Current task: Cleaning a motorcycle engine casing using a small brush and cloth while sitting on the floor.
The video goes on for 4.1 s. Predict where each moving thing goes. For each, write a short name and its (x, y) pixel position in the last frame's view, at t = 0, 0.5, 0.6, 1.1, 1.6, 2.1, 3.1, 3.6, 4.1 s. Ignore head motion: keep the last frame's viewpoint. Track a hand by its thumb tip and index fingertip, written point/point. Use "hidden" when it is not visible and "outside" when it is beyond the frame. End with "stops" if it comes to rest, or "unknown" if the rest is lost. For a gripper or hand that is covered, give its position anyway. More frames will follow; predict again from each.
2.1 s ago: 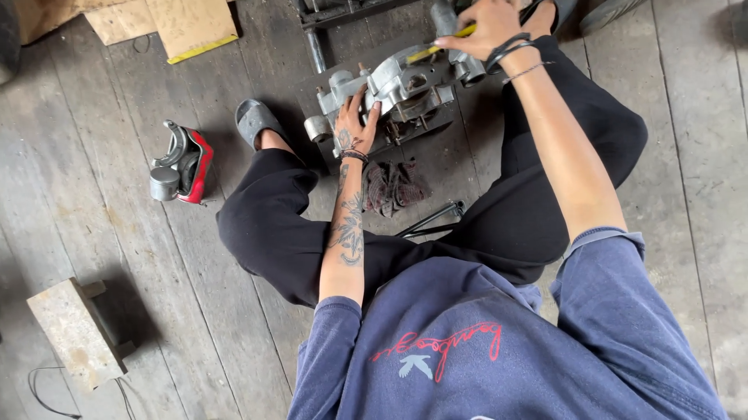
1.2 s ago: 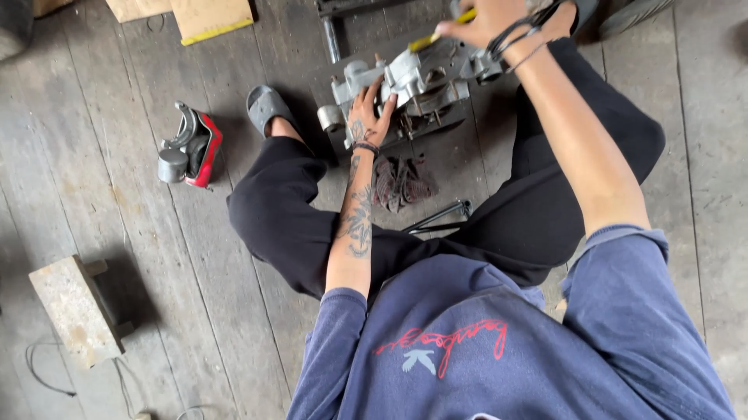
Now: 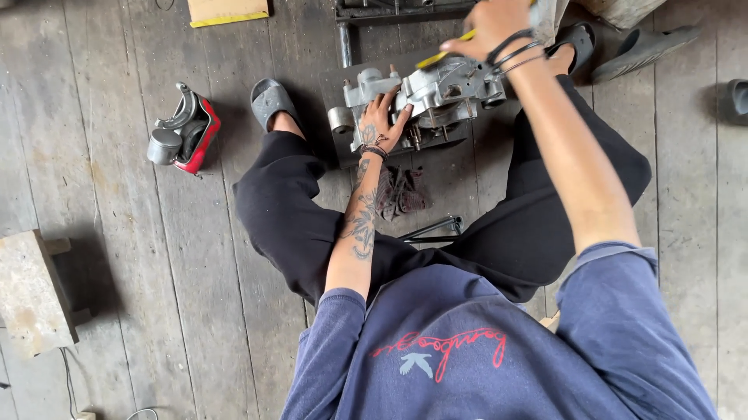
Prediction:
small yellow-handled brush: (452, 47) (478, 49) (485, 46) (464, 58) (464, 48) (526, 38) (386, 107) (388, 97) (386, 103)
left hand: (411, 105)/(396, 84) (409, 104)/(394, 82) (408, 105)/(393, 83) (406, 105)/(392, 84) (404, 106)/(391, 85) (392, 103)/(379, 82) (384, 112)/(386, 84) (387, 105)/(387, 77) (384, 116)/(384, 89)
right hand: (438, 46)/(469, 31) (468, 55)/(497, 46) (472, 52)/(502, 41) (453, 56)/(481, 51) (450, 49)/(479, 40) (541, 46)/(545, 49) (472, 114)/(477, 96) (447, 104)/(460, 76) (431, 98)/(462, 57)

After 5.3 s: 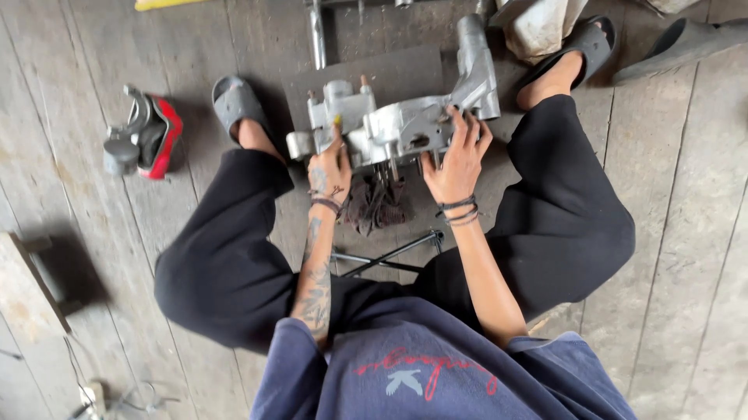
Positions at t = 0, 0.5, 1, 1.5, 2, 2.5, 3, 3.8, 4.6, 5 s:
small yellow-handled brush: (337, 134) (363, 163) (341, 168) (334, 159) (322, 182) (328, 167) (337, 208) (394, 172) (371, 172) (379, 173)
silver engine casing half: (400, 126) (395, 138) (389, 155) (392, 153) (387, 151) (388, 151) (387, 164) (391, 143) stops
left hand: (340, 153)/(335, 126) (357, 176)/(365, 153) (339, 174)/(340, 164) (329, 171)/(334, 153) (318, 190)/(324, 170) (329, 180)/(329, 165) (335, 198)/(323, 176) (340, 157)/(339, 129) (323, 164)/(340, 126) (316, 170)/(339, 126)
right hand: (424, 150)/(449, 107) (434, 159)/(451, 123) (440, 164)/(456, 134) (443, 163)/(454, 135) (446, 157)/(455, 128) (451, 157)/(462, 130) (436, 214)/(443, 205) (402, 186)/(402, 174) (388, 180)/(384, 168) (381, 181)/(379, 166)

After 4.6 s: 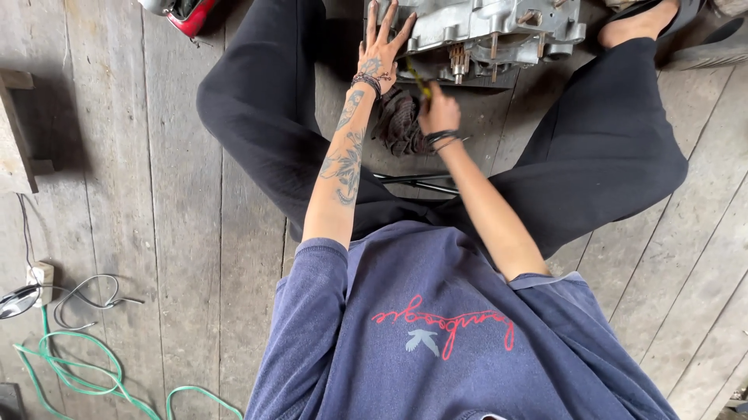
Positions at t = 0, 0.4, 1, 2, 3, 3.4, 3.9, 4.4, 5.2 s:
small yellow-handled brush: (422, 85) (432, 87) (419, 85) (420, 79) (416, 75) (414, 54) (424, 52) hidden hidden
silver engine casing half: (482, 26) (486, 28) (484, 27) (486, 13) (487, 19) (492, 10) (487, 10) (490, 10) (484, 19)
left hand: (377, 59)/(416, 12) (370, 63)/(415, 11) (368, 63)/(414, 12) (366, 57)/(410, 8) (383, 58)/(414, 9) (387, 48)/outside (385, 47)/outside (387, 47)/outside (391, 57)/(410, 5)
right hand: (437, 98)/(437, 83) (432, 96)/(434, 78) (418, 92)/(429, 76) (422, 94)/(432, 75) (419, 75)/(431, 66) (418, 53)/(428, 50) (425, 43)/(434, 49) (414, 42)/(416, 37) (413, 43)/(412, 42)

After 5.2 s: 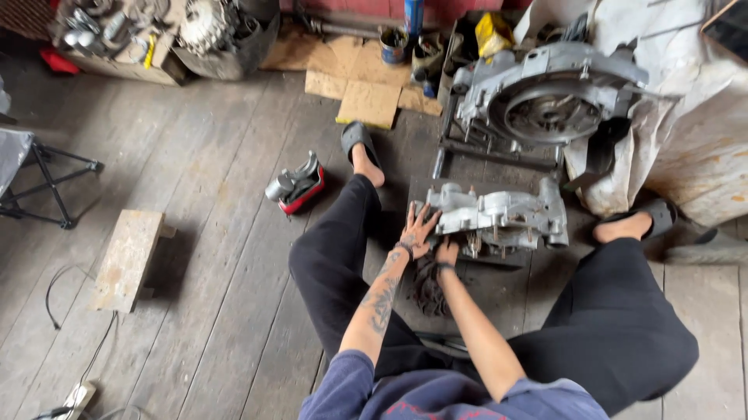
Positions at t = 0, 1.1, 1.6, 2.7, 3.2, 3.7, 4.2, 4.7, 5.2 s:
small yellow-handled brush: hidden hidden hidden (460, 266) (463, 267) (451, 272) (464, 281) (472, 269) (484, 280)
silver engine casing half: (493, 217) (493, 216) (497, 215) (493, 223) (499, 231) (498, 231) (500, 237) stops
right hand: (447, 234)/(447, 235) (449, 232)/(454, 238) (444, 240)/(441, 243) (465, 271)/(466, 269) (465, 271)/(465, 273) (452, 281)/(452, 284) (463, 289)/(466, 294) (474, 276)/(467, 281) (484, 284)/(483, 294)

